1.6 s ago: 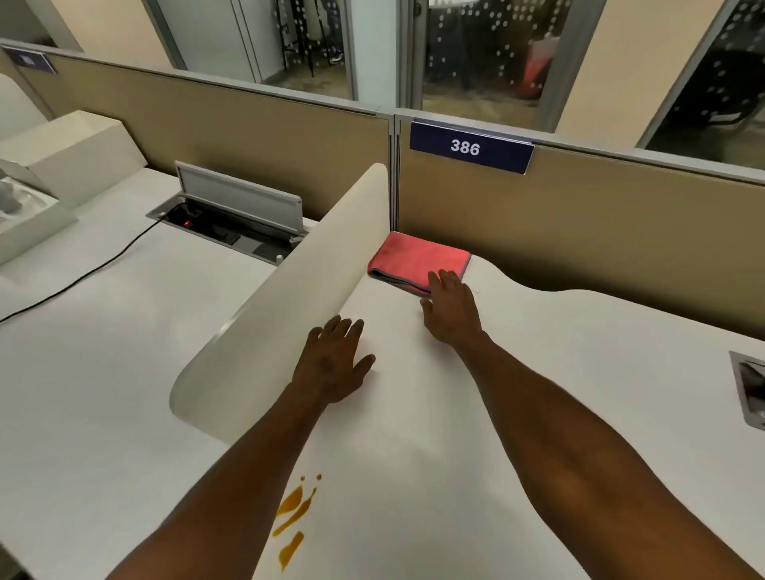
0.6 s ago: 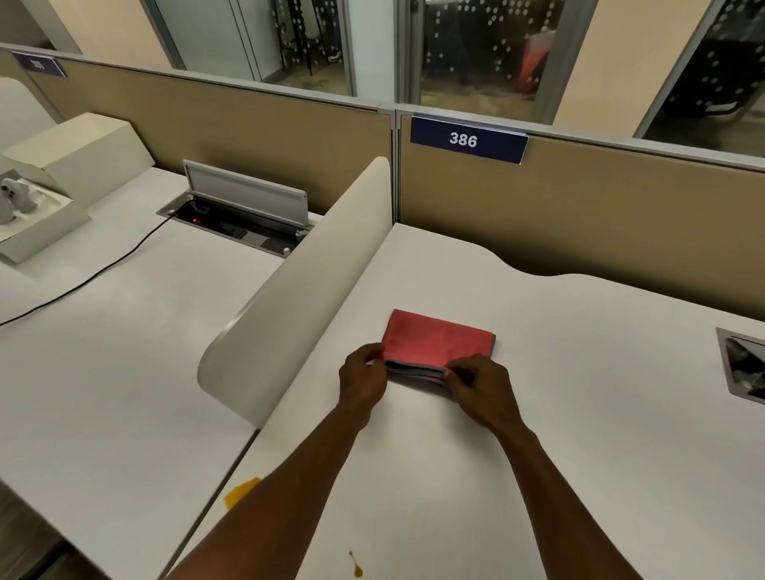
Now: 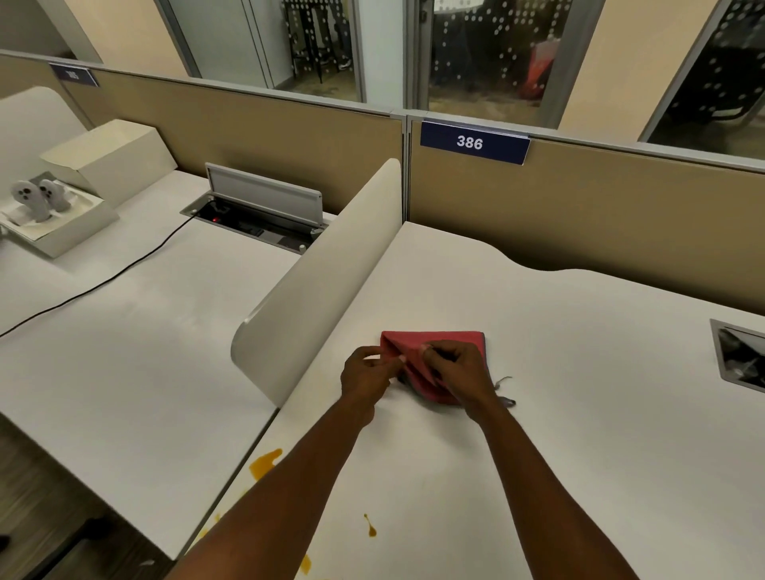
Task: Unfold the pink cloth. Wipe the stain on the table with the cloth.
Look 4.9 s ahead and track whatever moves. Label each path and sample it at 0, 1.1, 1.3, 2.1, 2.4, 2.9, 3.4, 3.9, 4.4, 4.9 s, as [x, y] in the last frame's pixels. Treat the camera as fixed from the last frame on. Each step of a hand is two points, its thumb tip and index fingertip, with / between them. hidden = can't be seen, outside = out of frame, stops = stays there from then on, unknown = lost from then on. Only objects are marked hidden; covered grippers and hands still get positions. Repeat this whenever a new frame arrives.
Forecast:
pink cloth with grey trim: [434, 362] [381, 400] [371, 412] [357, 436] [367, 427] [366, 445] [359, 478] [368, 519] [325, 560] [286, 534]
left hand: [405, 366]/[386, 356] [310, 414]/[322, 405] [299, 419]/[309, 405] [190, 481]/[194, 449] [195, 485]/[201, 449] [194, 485]/[201, 449] [204, 478]/[206, 435] stops
right hand: [422, 348]/[417, 348] [427, 440]/[424, 449] [406, 446]/[408, 446] [308, 442]/[319, 401] [317, 419]/[336, 384] [322, 430]/[344, 397] [324, 467]/[346, 427] [329, 506]/[352, 459] [297, 554]/[314, 498] [244, 520]/[257, 467]

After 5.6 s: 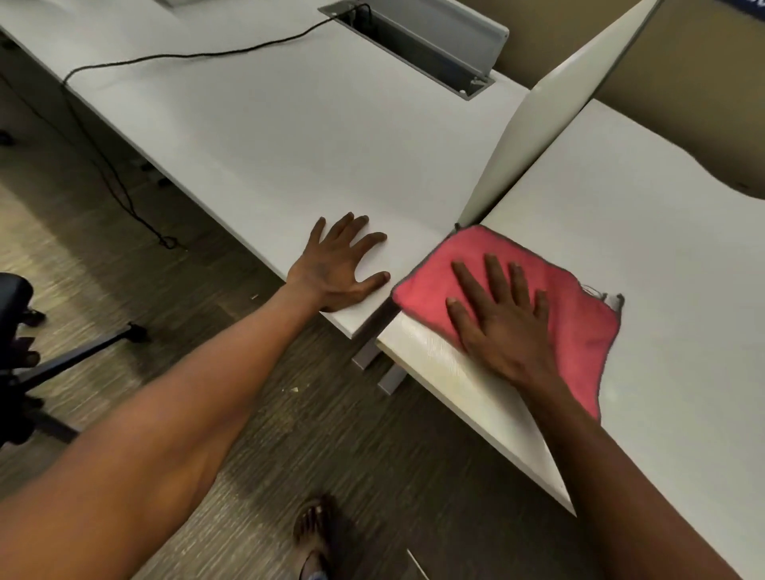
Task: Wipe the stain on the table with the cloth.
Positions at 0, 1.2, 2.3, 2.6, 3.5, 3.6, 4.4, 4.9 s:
pink cloth with grey trim: [512, 317] [596, 332] [551, 306] [501, 348] [559, 414] [485, 354] [608, 326] [578, 341]
right hand: [457, 300]/[464, 258] [533, 298]/[555, 271] [485, 283]/[504, 252] [446, 353]/[446, 304] [480, 414]/[477, 359] [422, 374]/[418, 321] [554, 300]/[571, 270] [520, 306]/[536, 271]

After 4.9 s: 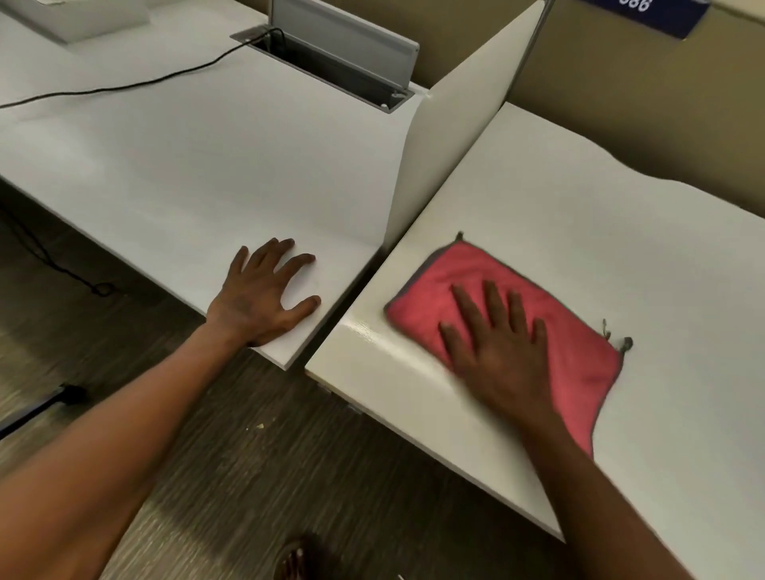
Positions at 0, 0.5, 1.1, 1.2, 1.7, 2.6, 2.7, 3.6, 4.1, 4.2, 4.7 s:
pink cloth with grey trim: [512, 338] [414, 350] [441, 324] [434, 326] [452, 329] [417, 339] [403, 339] [393, 358] [396, 357] [376, 374] [352, 376]
right hand: [452, 312]/[465, 273] [360, 372]/[352, 318] [382, 282]/[362, 258] [370, 296]/[348, 268] [406, 279]/[393, 256] [380, 285]/[370, 272] [361, 292]/[356, 288] [357, 305]/[347, 303] [343, 303]/[346, 309] [326, 336]/[327, 340] [312, 357]/[311, 365]

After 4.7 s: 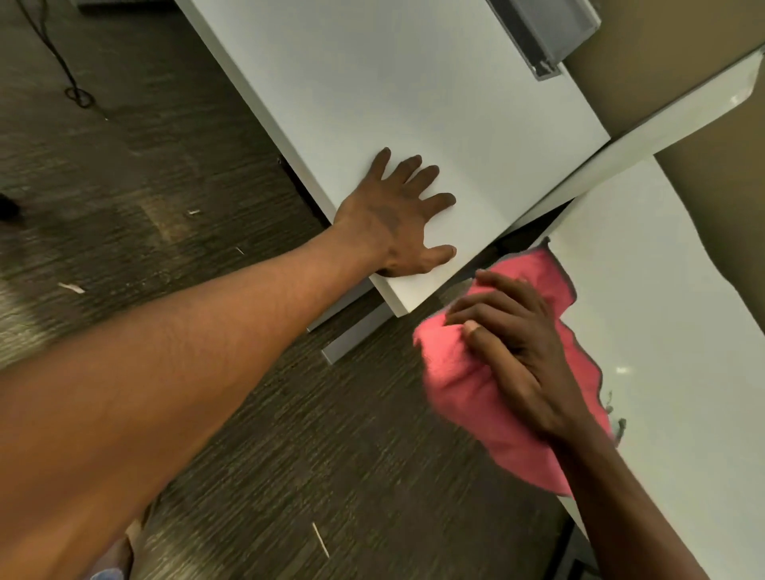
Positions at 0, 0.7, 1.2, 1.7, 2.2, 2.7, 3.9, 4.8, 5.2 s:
pink cloth with grey trim: [516, 365] [519, 371] [521, 393] [541, 413] [561, 436] [545, 413] [539, 410] [599, 500] [497, 373]
right hand: [472, 322]/[448, 327] [494, 296]/[463, 304] [484, 348]/[462, 307] [469, 363]/[470, 305] [492, 392]/[498, 331] [482, 378]/[489, 317] [481, 378]/[488, 320] [554, 468]/[572, 420] [437, 321]/[468, 287]

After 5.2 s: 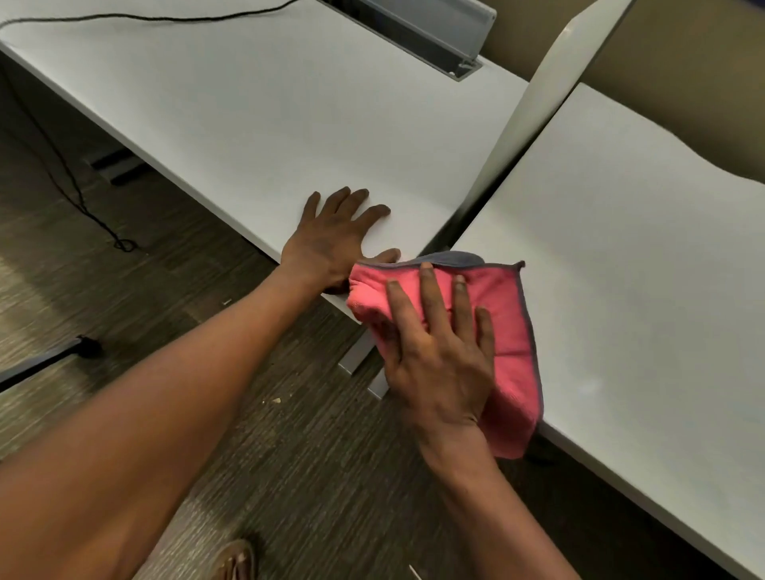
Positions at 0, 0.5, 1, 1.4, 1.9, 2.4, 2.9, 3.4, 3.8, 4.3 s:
pink cloth with grey trim: [454, 344] [481, 360] [572, 424] [645, 452] [738, 494] [702, 470] [609, 383] [673, 410] [583, 402] [557, 302]
left hand: [395, 249]/[384, 207] [395, 250]/[384, 207] [395, 252]/[384, 208] [400, 242]/[384, 208] [553, 267]/[527, 228] [424, 241]/[406, 208] [436, 245]/[421, 208] [432, 244]/[421, 205] stops
right hand: [382, 315]/[404, 278] [406, 335]/[427, 298] [537, 409]/[546, 364] [600, 379]/[615, 326] [691, 446]/[704, 384] [636, 435]/[652, 365] [555, 300]/[582, 264] [629, 318]/[648, 285] [500, 351]/[513, 287] [491, 246]/[507, 210]

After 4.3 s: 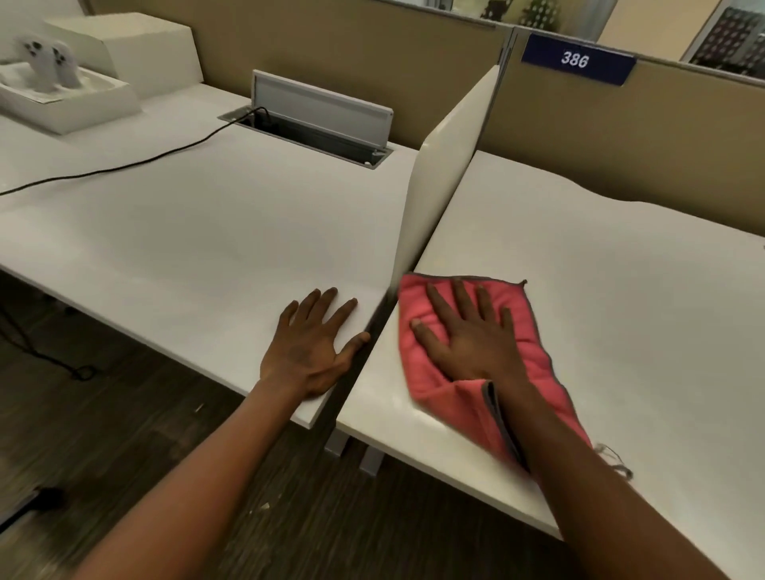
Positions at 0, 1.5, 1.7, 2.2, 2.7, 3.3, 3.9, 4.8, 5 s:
pink cloth with grey trim: [484, 365] [453, 313] [449, 394] [479, 350] [613, 434] [620, 483] [424, 419] [468, 462] [426, 432]
left hand: [361, 331]/[350, 296] [355, 331]/[349, 295] [356, 332]/[349, 296] [356, 332]/[349, 297] [357, 332]/[350, 297] [358, 330]/[351, 295] [355, 341]/[350, 298] [354, 331]/[349, 298] [346, 325]/[347, 299]
right hand: [412, 327]/[423, 287] [418, 278]/[440, 254] [404, 351]/[434, 309] [452, 324]/[467, 290] [572, 364]/[587, 330] [564, 451]/[580, 386] [358, 413]/[379, 348] [400, 466]/[422, 402] [346, 425]/[390, 370]

